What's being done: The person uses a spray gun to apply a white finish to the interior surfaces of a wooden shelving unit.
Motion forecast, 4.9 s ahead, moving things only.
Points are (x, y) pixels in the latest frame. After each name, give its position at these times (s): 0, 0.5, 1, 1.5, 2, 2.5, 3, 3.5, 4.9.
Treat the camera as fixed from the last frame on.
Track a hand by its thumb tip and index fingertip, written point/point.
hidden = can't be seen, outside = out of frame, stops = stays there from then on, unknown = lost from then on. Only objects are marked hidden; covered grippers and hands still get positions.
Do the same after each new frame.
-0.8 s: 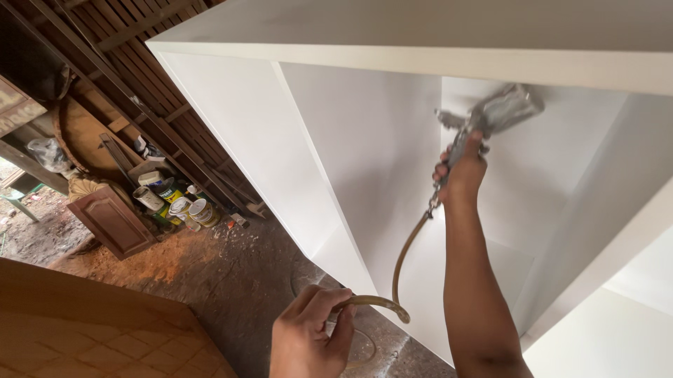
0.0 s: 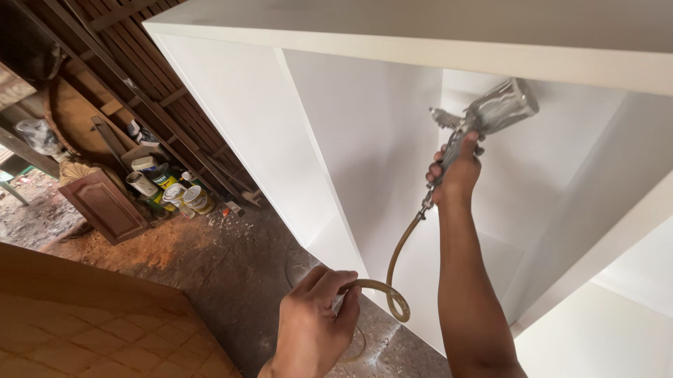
metal spray gun with paint cup: (470, 124) (463, 205) (457, 245) (459, 163) (462, 104) (444, 224) (434, 242) (454, 108) (476, 116)
yellowish air hose: (389, 289) (402, 298) (406, 312) (386, 295) (375, 293) (392, 325) (383, 322) (360, 303) (381, 307)
left hand: (354, 291)/(351, 280) (370, 269)/(369, 264) (382, 286)/(382, 285) (350, 284)/(351, 276) (341, 296)/(341, 282) (366, 313)/(366, 313) (357, 317)/(358, 312) (337, 325)/(335, 316) (358, 324)/(358, 316)
right hand: (479, 134)/(447, 151) (464, 211)/(445, 225) (454, 245)/(440, 261) (461, 173)/(436, 189) (488, 107)/(441, 126) (447, 231)/(428, 245) (434, 240)/(417, 254) (500, 92)/(446, 106) (512, 107)/(465, 125)

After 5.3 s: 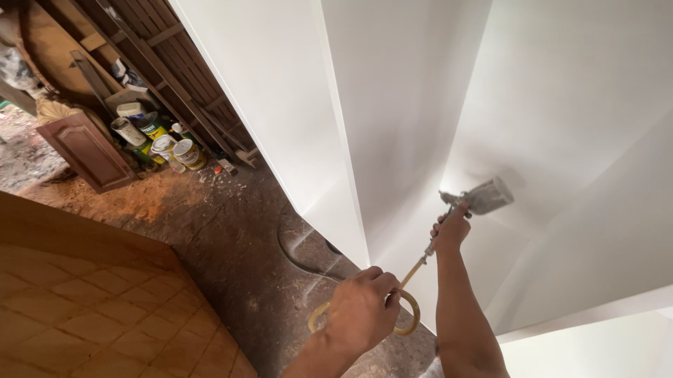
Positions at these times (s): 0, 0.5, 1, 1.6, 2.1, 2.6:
metal spray gun with paint cup: (465, 204) (488, 150) (516, 101) (460, 185) (475, 128) (431, 239)
yellowish air hose: (408, 297) (402, 278) (398, 288) (381, 325) (371, 332) (381, 355)
left hand: (396, 297)/(394, 294) (399, 287)/(398, 284) (382, 293)/(380, 286) (353, 318)/(352, 314) (351, 332)/(351, 325) (361, 344)/(355, 341)
right hand: (468, 203)/(448, 218) (496, 153)/(467, 166) (532, 120)/(484, 133) (466, 196)/(436, 210) (492, 148)/(441, 164) (429, 246)/(414, 261)

